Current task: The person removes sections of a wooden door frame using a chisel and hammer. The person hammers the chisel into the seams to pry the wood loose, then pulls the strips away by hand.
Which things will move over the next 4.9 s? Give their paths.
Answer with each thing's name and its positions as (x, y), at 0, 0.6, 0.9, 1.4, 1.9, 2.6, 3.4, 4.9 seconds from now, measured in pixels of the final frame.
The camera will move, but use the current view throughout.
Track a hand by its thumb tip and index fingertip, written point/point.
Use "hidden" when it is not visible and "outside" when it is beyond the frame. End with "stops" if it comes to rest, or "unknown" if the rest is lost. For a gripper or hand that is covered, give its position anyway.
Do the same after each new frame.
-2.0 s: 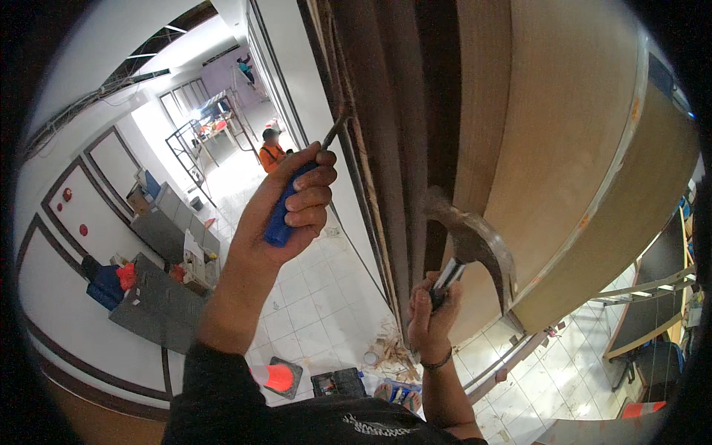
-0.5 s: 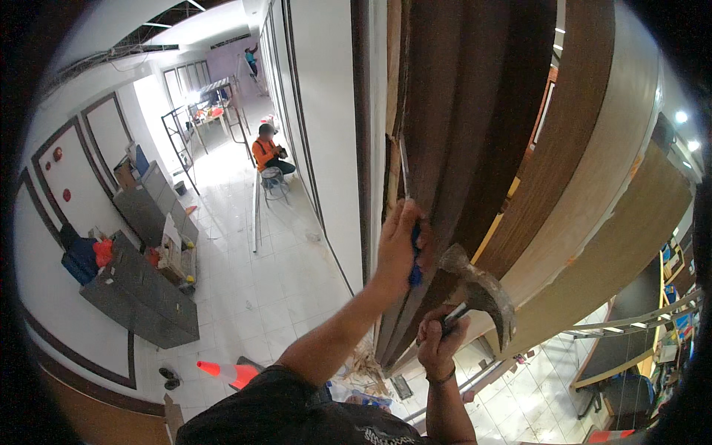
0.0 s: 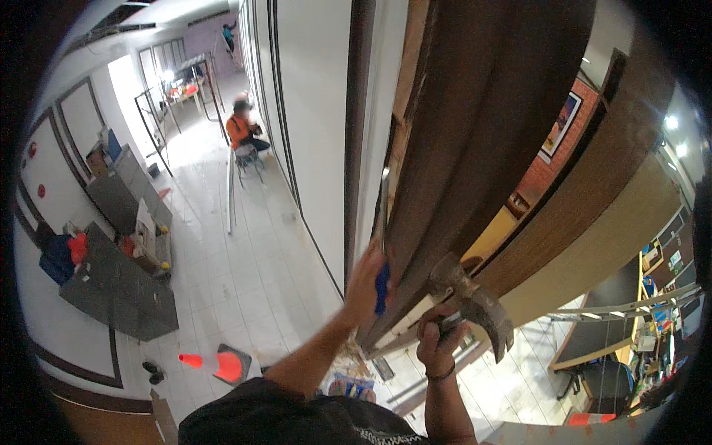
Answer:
blue-handled chisel: (383, 243) (392, 176) (401, 181) (401, 179) (393, 176) (394, 189) (398, 187) (403, 183)
claw hammer with black grip: (456, 318) (421, 332) (413, 343) (414, 346) (374, 334) (368, 322) (386, 322) (394, 325)
left hand: (378, 249)/(394, 254) (395, 203)/(395, 188) (397, 204)/(398, 195) (396, 204)/(389, 189) (391, 204)/(381, 187) (396, 210)/(385, 193) (404, 210)/(389, 195) (404, 206)/(389, 194)
right hand: (423, 325)/(435, 308) (407, 343)/(415, 329) (404, 360)/(412, 346) (401, 367)/(411, 350) (373, 354)/(380, 334) (366, 337)/(371, 321) (382, 334)/(390, 314) (390, 339)/(398, 320)

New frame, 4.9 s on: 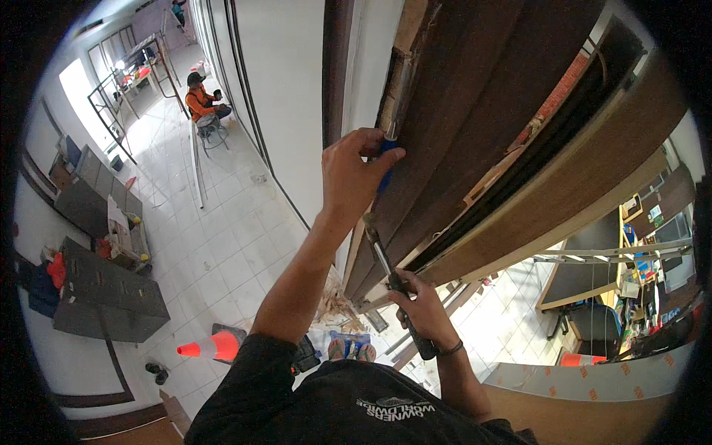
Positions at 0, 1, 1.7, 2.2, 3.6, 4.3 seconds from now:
blue-handled chisel: (394, 127) (357, 120) (399, 144) (351, 128) (365, 31) (332, 23)
claw hammer with black grip: (394, 278) (407, 262) (404, 282) (406, 278) (396, 317) (397, 333)
left hand: (397, 152)/(379, 140) (355, 146)/(351, 155) (407, 141)/(413, 153) (356, 138)/(358, 150) (410, 65)/(364, 39) (370, 58)/(350, 42)
right hand: (392, 294)/(397, 272) (408, 286)/(410, 262) (404, 297)/(408, 274) (407, 299)/(410, 275) (399, 336)/(400, 312) (398, 349)/(400, 329)

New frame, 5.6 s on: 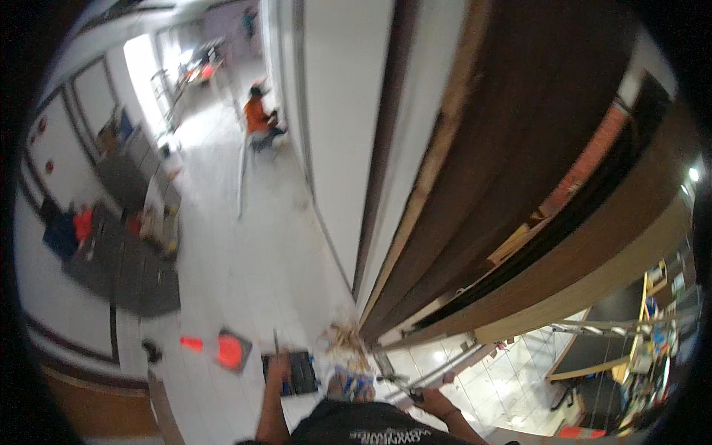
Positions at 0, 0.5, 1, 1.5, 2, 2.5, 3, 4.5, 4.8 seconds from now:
blue-handled chisel: (277, 349) (281, 285) (291, 296) (335, 355) (340, 355) (343, 325) (368, 365) (485, 210) (492, 206)
claw hammer with black grip: (409, 392) (404, 383) (401, 381) (376, 358) (338, 340) (344, 318) (340, 333) (359, 259) (334, 263)
left hand: (280, 321)/(296, 329) (216, 363)/(358, 267) (253, 369)/(353, 289) (347, 347)/(349, 354) (339, 333)/(355, 343) (355, 326)/(362, 324) (358, 335)/(356, 334) (382, 241)/(390, 243) (355, 271)/(361, 271)
right hand: (414, 402)/(415, 388) (408, 395)/(409, 377) (404, 396)/(406, 379) (377, 376)/(387, 354) (351, 370)/(348, 355) (332, 362)/(350, 327) (356, 368)/(360, 344) (473, 240)/(493, 215) (481, 241)/(498, 216)

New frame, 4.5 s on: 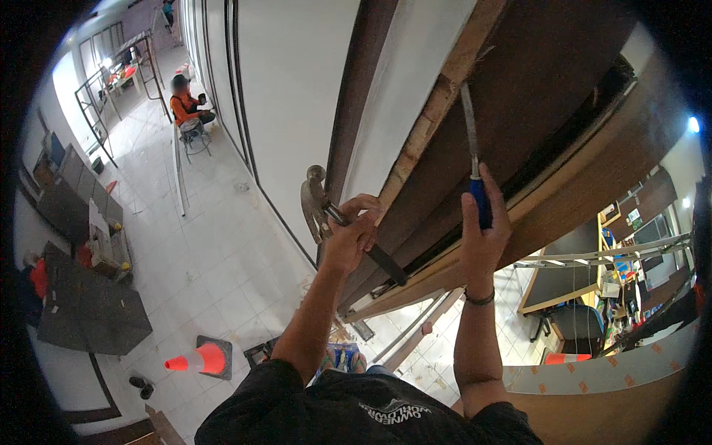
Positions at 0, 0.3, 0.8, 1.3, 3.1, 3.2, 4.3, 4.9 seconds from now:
blue-handled chisel: (475, 165) (479, 161) (481, 164) (476, 159) (434, 141) (430, 140) (413, 134) (452, 141)
claw hammer with black grip: (350, 231) (341, 242) (322, 247) (365, 209) (367, 213) (366, 212) (359, 193) (366, 220)
left hand: (372, 208)/(378, 209) (367, 245)/(373, 244) (320, 268)/(351, 266) (378, 195)/(381, 187) (379, 202)/(379, 204) (380, 203)/(379, 205) (382, 202)/(382, 194) (380, 200)/(378, 188)
right hand: (468, 194)/(482, 169) (474, 194)/(486, 169) (479, 193)/(491, 169) (470, 186)/(484, 166) (416, 164)/(438, 139) (410, 164)/(434, 139) (380, 151)/(410, 136) (439, 170)/(461, 142)

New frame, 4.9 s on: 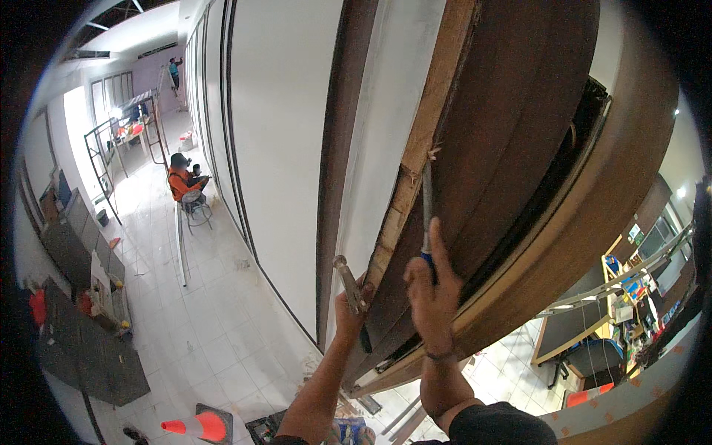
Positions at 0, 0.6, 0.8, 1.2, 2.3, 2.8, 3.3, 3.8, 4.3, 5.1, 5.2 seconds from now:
blue-handled chisel: (427, 228) (405, 232) (394, 219) (392, 211) (418, 252) (408, 243) (383, 235) (370, 312) (378, 431) outside outside
claw hammer with black grip: (355, 307) (364, 298) (354, 294) (354, 298) (352, 309) (347, 296) (338, 280) (302, 382) outside (360, 442) (356, 444)
left hand: (368, 287)/(366, 275) (363, 295)/(361, 283) (368, 298)/(365, 294) (372, 292)/(370, 288) (363, 296)/(365, 290) (355, 300)/(354, 299) (355, 298)/(352, 303) (301, 380)/(301, 377) outside (367, 443)/outside outside
right hand: (415, 260)/(437, 227) (383, 244)/(411, 215) (373, 231)/(405, 206) (360, 227)/(400, 203) (398, 282)/(417, 252) (395, 267)/(415, 239) (368, 249)/(391, 229) (361, 340)/(373, 311) (375, 438)/(376, 426) outside outside

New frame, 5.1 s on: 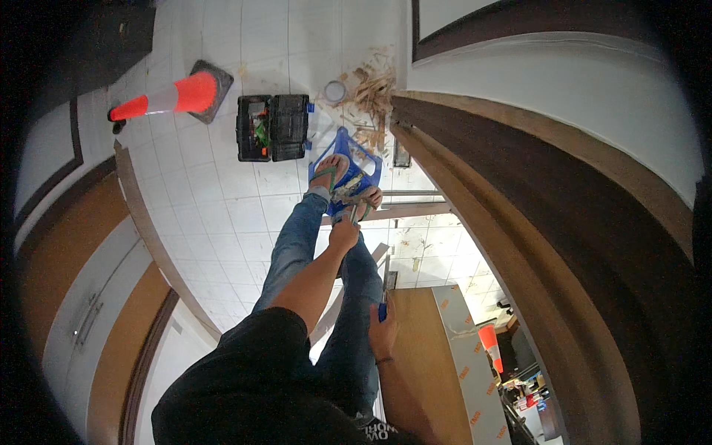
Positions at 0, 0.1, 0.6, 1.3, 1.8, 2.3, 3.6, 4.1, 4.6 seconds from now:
blue-handled chisel: (385, 291) (381, 292) (389, 298) (378, 281) (505, 363) hidden hidden hidden hidden
claw hammer with black grip: (352, 217) (343, 210) (343, 192) (341, 179) (362, 380) hidden hidden hidden hidden
left hand: (357, 223)/(344, 217) (352, 219)/(342, 214) (343, 201)/(339, 193) (348, 184)/(343, 171) (350, 111)/(352, 94) unknown
right hand: (372, 303)/(385, 293) (371, 304)/(384, 297) (376, 308)/(387, 303) (371, 295)/(382, 289) (475, 388)/(509, 373) unknown

